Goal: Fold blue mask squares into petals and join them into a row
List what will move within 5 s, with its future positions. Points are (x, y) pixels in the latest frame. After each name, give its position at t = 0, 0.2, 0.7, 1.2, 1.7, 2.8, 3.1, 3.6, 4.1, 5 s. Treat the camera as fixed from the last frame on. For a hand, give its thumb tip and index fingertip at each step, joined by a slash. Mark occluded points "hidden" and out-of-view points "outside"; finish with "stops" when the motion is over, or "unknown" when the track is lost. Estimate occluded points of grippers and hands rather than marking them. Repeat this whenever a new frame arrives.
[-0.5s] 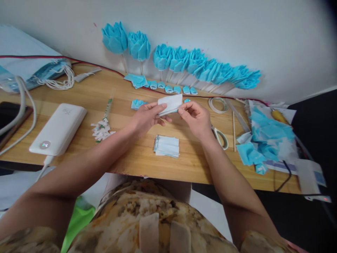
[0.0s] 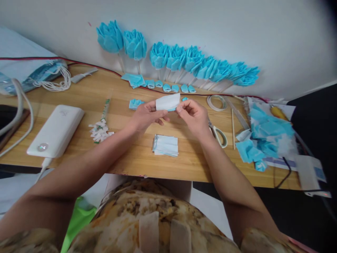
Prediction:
blue and white mask square: (168, 103) (168, 103) (167, 102) (170, 107) (174, 103) (180, 96) (180, 97) (166, 95) (167, 104) (167, 103)
left hand: (170, 113)/(170, 106) (168, 110)/(169, 106) (166, 110)/(168, 103) (166, 113)/(169, 100) (162, 106)/(156, 85) (138, 61)/(141, 41) (175, 108)/(172, 107) (165, 98)/(163, 100) (166, 106)/(163, 110) (171, 108)/(165, 115)
right hand: (177, 108)/(177, 111) (176, 108)/(177, 111) (178, 107)/(177, 97) (172, 114)/(171, 98) (175, 110)/(175, 96) (180, 106)/(181, 96) (180, 106)/(182, 93) (183, 103)/(184, 88) (174, 113)/(168, 114) (173, 110)/(173, 111)

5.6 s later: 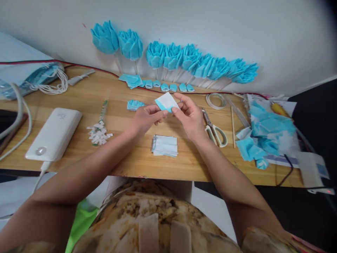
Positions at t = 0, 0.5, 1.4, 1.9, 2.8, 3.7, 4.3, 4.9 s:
blue and white mask square: (167, 103) (168, 108) (170, 118) (170, 109) (168, 98) (166, 101) (168, 106) (169, 115)
left hand: (170, 111)/(166, 116) (165, 110)/(163, 114) (168, 115)/(165, 123) (169, 109)/(164, 117) (165, 101)/(163, 110) (165, 109)/(164, 114) (166, 111)/(162, 117) (167, 114)/(166, 117)
right hand: (170, 108)/(172, 95) (166, 113)/(165, 103) (172, 112)/(174, 109) (176, 105)/(175, 97) (171, 110)/(171, 111) (171, 109)/(173, 105) (168, 111)/(167, 97) (172, 109)/(172, 104)

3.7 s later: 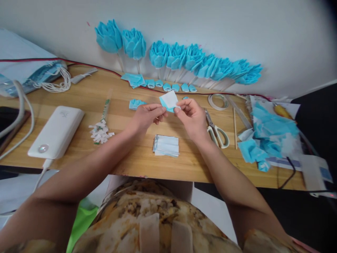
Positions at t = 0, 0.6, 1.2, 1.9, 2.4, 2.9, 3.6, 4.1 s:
blue and white mask square: (169, 100) (170, 105) (172, 115) (167, 117) stops
right hand: (174, 108)/(176, 105) (170, 111)/(170, 97) (175, 109)/(175, 104) (174, 113)/(170, 113) (172, 114)/(168, 114) (178, 104)/(171, 112) (167, 115)/(168, 118) (163, 119)/(168, 119)

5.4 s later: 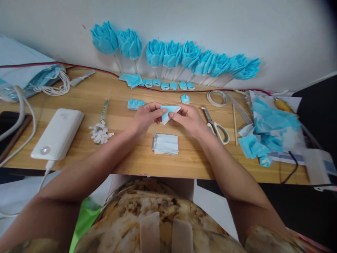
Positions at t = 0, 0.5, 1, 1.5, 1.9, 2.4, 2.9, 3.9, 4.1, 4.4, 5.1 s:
blue and white mask square: (169, 112) (169, 113) (164, 104) (165, 102) (165, 101) (166, 103) (168, 104) (167, 110) (165, 110) (167, 108) (168, 109)
left hand: (171, 110)/(164, 113) (171, 113)/(164, 114) (164, 102)/(156, 107) (165, 103)/(158, 108) (167, 104)/(158, 110) (167, 105)/(160, 110) (168, 108)/(165, 111) (167, 114)/(165, 116) stops
right hand: (169, 114)/(172, 116) (167, 115)/(172, 118) (172, 110)/(164, 101) (167, 111)/(165, 112) (168, 108)/(170, 109) (168, 109)/(167, 104) (169, 109)/(169, 110) (173, 108)/(171, 109) (173, 109)/(167, 108) (172, 107)/(170, 98) (171, 109)/(173, 109)

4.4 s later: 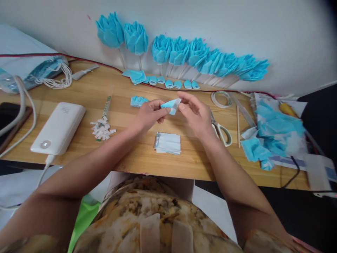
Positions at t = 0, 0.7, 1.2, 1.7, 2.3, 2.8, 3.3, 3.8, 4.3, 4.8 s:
right hand: (177, 106)/(175, 97) (175, 108)/(177, 108) (177, 107)/(176, 108) (177, 108)/(169, 108) (179, 108)/(167, 107) (181, 99)/(175, 109) (175, 109)/(180, 114) (174, 109)/(180, 114) (173, 111)/(179, 116) (214, 99)/(210, 95)

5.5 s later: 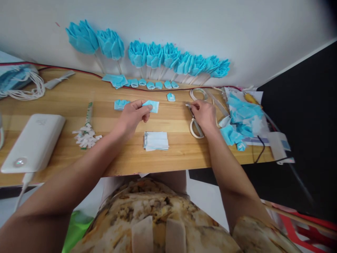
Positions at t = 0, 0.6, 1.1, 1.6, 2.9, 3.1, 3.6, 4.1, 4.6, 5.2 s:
blue and white mask square: (151, 106) (154, 110) (154, 111) (153, 111) (153, 111) (157, 113) (160, 109) (157, 106) (158, 108) (160, 111)
small piece of white tape: (188, 105) (185, 106) (158, 111) (156, 111) (158, 113) (158, 114) hidden hidden hidden hidden
left hand: (152, 108)/(148, 112) (155, 111)/(151, 115) (154, 111)/(153, 114) (155, 111)/(152, 115) (155, 111)/(152, 116) (157, 114)/(154, 118) (159, 113)/(158, 111) (157, 112)/(151, 116) (159, 114)/(153, 117) (153, 111)/(156, 112)
right hand: (192, 106)/(190, 106) (188, 103)/(185, 105) (162, 110)/(159, 113) (161, 109)/(159, 111) (161, 115)/(154, 110) (167, 106)/(160, 95) (162, 111)/(158, 98) (165, 107)/(160, 97) (162, 112)/(159, 98) (169, 109)/(166, 112)

